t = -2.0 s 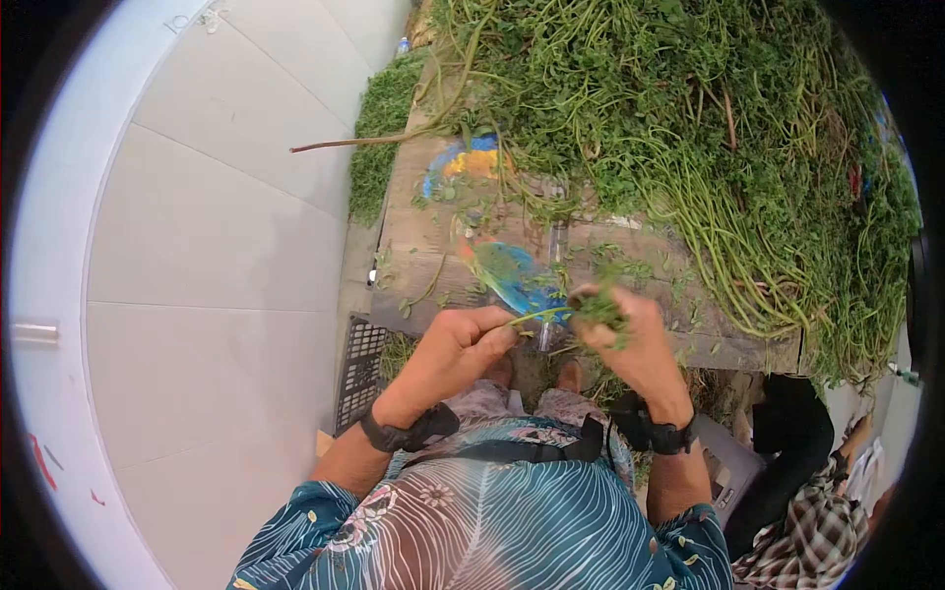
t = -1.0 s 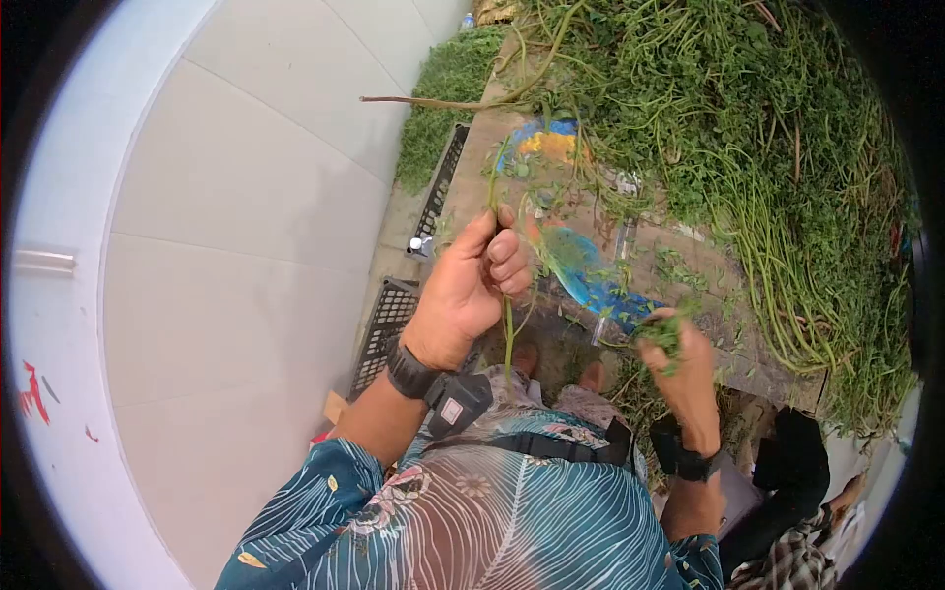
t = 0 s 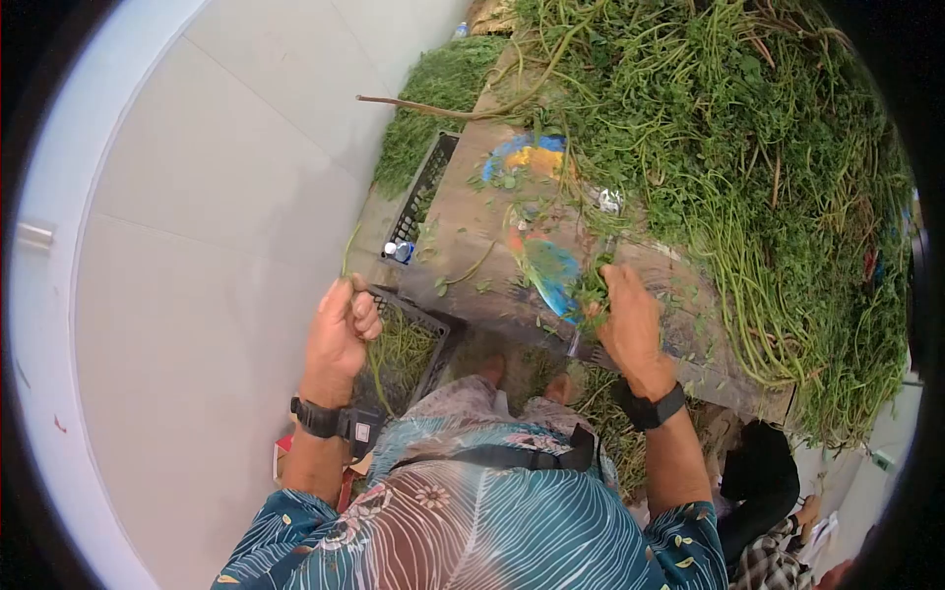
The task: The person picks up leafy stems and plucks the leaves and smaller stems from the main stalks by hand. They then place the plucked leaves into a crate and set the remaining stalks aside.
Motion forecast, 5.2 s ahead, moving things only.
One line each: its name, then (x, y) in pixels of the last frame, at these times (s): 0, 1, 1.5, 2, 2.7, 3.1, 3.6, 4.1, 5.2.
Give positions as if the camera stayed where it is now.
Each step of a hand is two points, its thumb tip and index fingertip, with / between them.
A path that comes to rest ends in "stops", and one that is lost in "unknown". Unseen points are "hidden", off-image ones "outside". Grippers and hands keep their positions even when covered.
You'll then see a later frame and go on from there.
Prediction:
thin green stalk: (359, 317) (300, 366) (299, 380) (314, 369) hidden hidden hidden hidden hidden
handful of plucked leaves: (594, 292) (432, 203) (406, 184) hidden hidden hidden hidden hidden hidden
bunch of leafy green stems: (741, 295) (741, 295) (741, 295) (741, 295) (741, 295) (741, 295) (741, 269) (797, 246) (703, 287)
left hand: (345, 275)/(358, 284) (295, 350)/(305, 355) (293, 368)/(304, 372) (308, 346)/(318, 348) (338, 306)/(343, 300) (475, 259)/(480, 260) (520, 276)/(521, 270) (517, 276)/(518, 269) (700, 310)/(698, 312)
right hand: (596, 304)/(605, 274) (433, 196)/(431, 188) (406, 152)/(412, 128) (436, 284)/(442, 294) (602, 282)/(603, 268) (627, 304)/(627, 291) (755, 334)/(764, 321) (833, 292)/(832, 284) (740, 406)/(750, 385)

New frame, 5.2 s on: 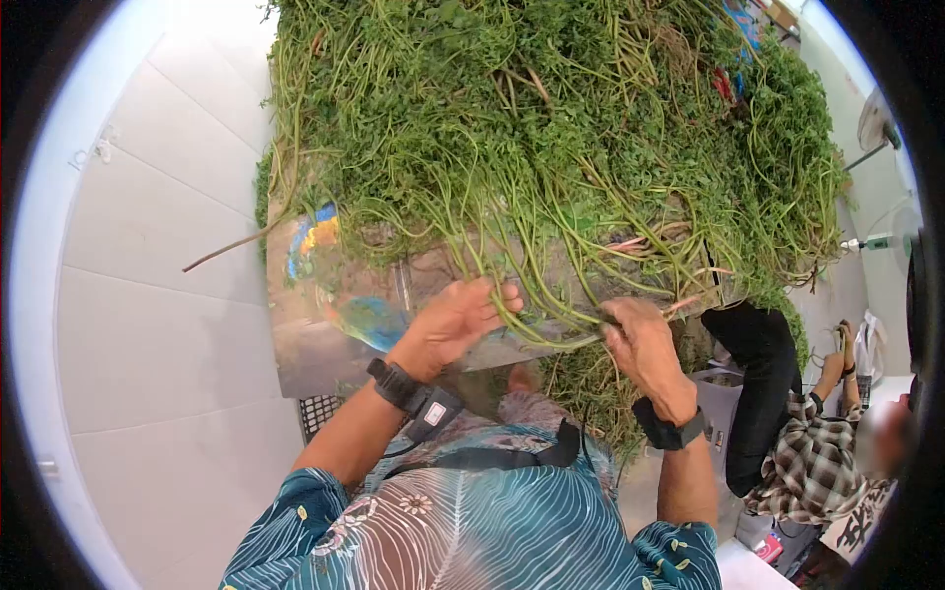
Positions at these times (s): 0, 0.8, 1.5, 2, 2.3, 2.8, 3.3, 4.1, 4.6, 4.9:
bunch of leafy green stems: (495, 251) (480, 242) (475, 249) (478, 249) (490, 248) (472, 242) (465, 239) (465, 235) (307, 148) (222, 205)
left hand: (485, 280)/(500, 277) (498, 269)/(510, 278) (490, 273)/(502, 284) (483, 272)/(493, 286) (484, 271)/(500, 280) (480, 268)/(496, 277) (480, 264)/(497, 275) (480, 297)/(492, 287) (236, 264)/(276, 271) (222, 300)/(255, 300)
right hand: (610, 334)/(609, 308) (634, 277)/(628, 272) (602, 293)/(609, 276) (578, 296)/(589, 285) (559, 316)/(569, 304) (635, 256)/(627, 263) (624, 259)/(612, 265) (477, 371)/(477, 331) (576, 243)/(588, 204) (602, 201)/(613, 178)

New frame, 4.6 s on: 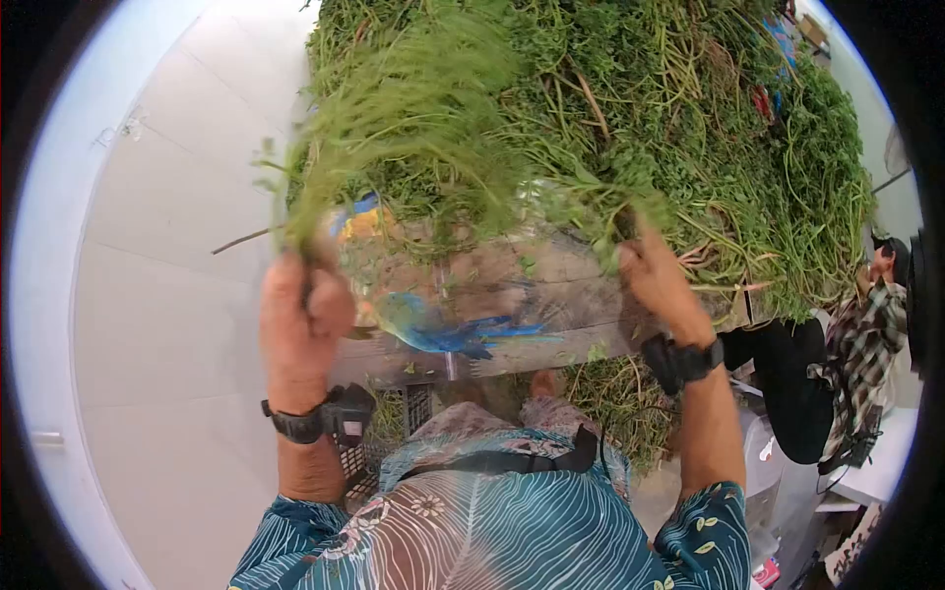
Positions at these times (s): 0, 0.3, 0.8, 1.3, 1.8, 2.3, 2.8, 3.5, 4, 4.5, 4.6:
bunch of leafy green stems: (362, 133) (263, 185) (429, 173) (474, 233) (466, 229) (429, 247) (437, 251) (446, 252) (447, 252) stops
left hand: (278, 246)/(321, 257) (257, 283)/(293, 285) (378, 290)/(396, 315) (415, 305)/(413, 325) (431, 300)/(438, 308) (412, 334)/(413, 331) (422, 330)/(419, 333) (426, 333)/(422, 339) stops
right hand: (620, 252)/(632, 214) (647, 211)/(656, 189) (594, 313)/(582, 293) (365, 430)/(331, 410) (492, 361)/(484, 352) (461, 328)/(453, 321) (464, 349)/(460, 333) (499, 313)/(489, 308) (471, 354)/(471, 349) (503, 326)/(494, 316) (498, 323)/(489, 316)

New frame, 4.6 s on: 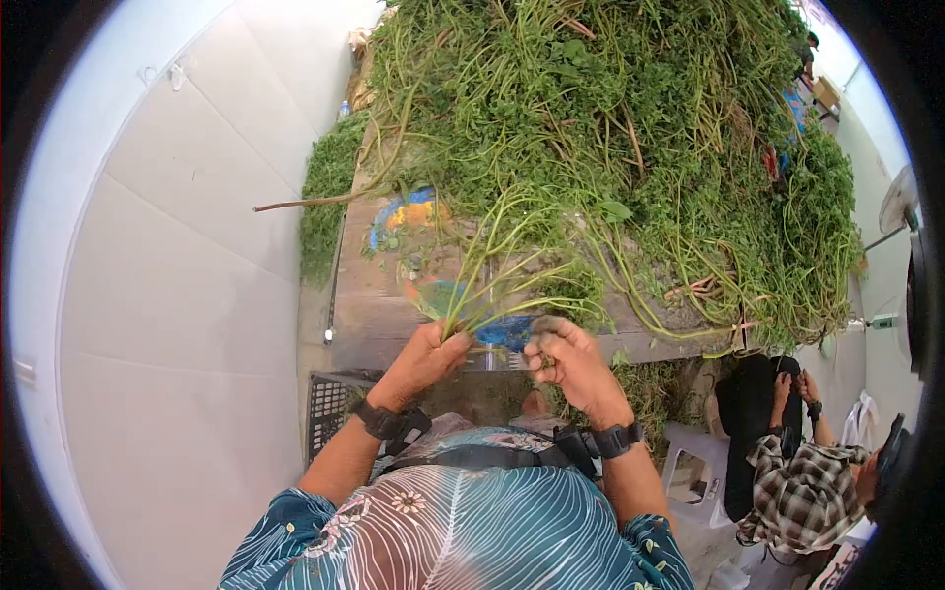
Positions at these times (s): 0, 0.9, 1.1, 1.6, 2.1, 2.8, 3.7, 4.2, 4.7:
right hand: (544, 338)/(534, 332) (615, 313)/(611, 297) (633, 313)/(622, 282) (657, 308)/(651, 298) (586, 333)/(589, 321) (627, 314)/(624, 306) (601, 323)/(604, 309) (604, 333)/(601, 321) (634, 315)/(625, 312)

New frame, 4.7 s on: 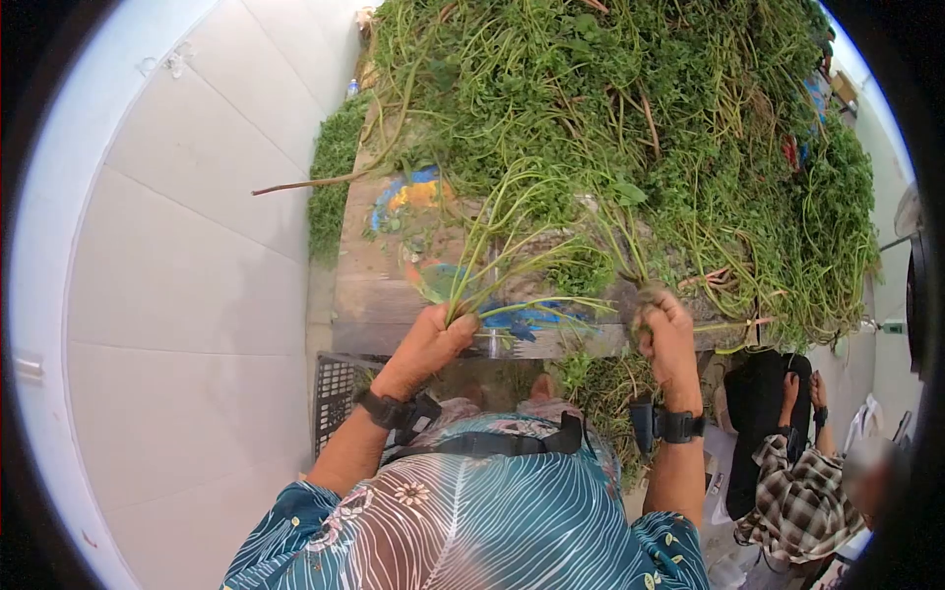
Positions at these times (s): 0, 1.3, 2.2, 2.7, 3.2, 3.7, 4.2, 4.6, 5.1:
handful of plucked leaves: hidden hidden (592, 333) (616, 333) (630, 313) (659, 331) (604, 340) (622, 332) (608, 354)
right hand: (646, 307)/(636, 302) (619, 329)/(615, 327) (593, 338)/(593, 325) (620, 314)/(615, 300) (621, 307)/(619, 297) (663, 310)/(658, 298) (597, 342)/(606, 334) (620, 336)/(623, 323) (608, 334)/(608, 329)

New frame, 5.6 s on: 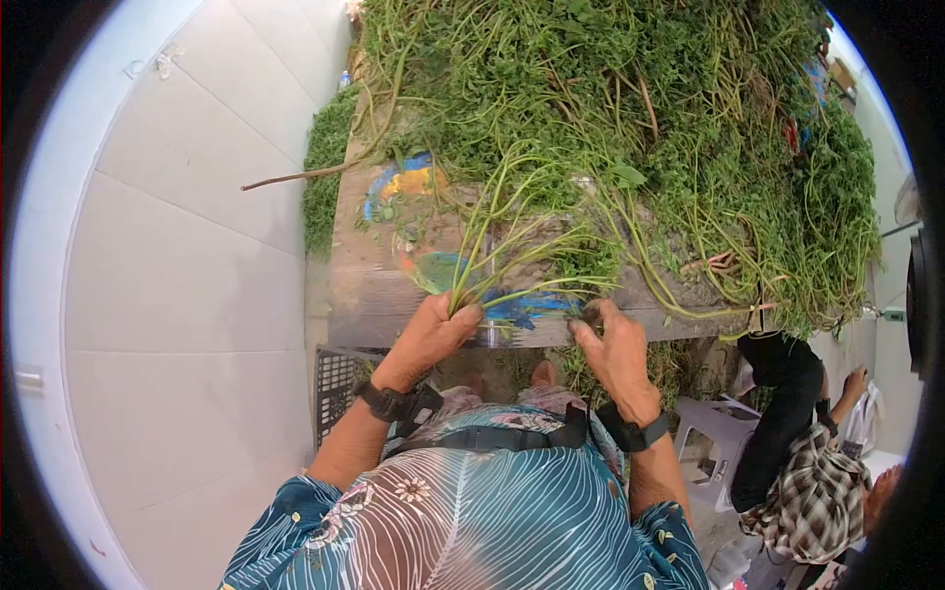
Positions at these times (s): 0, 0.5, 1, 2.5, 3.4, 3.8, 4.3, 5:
bunch of leafy green stems: (523, 240) (524, 241) (523, 240) (504, 231) (485, 223) (475, 219) (475, 220) (445, 228)
handful of plucked leaves: (586, 317) (617, 325) (669, 317) (595, 280) (267, 254) hidden hidden hidden
left hand: (482, 307)/(470, 323) (482, 307)/(471, 323) (479, 308)/(468, 325) (471, 312)/(471, 306) (481, 324)/(485, 303) (449, 301)/(453, 311) (444, 290)/(456, 298) (449, 294)/(461, 304)
right hand: (586, 324)/(591, 314) (619, 303)/(610, 303) (674, 296)/(662, 285) (602, 264)/(591, 240) (282, 196)/(287, 196) (483, 314)/(482, 322) (543, 265)/(537, 268) (550, 188)/(529, 190)

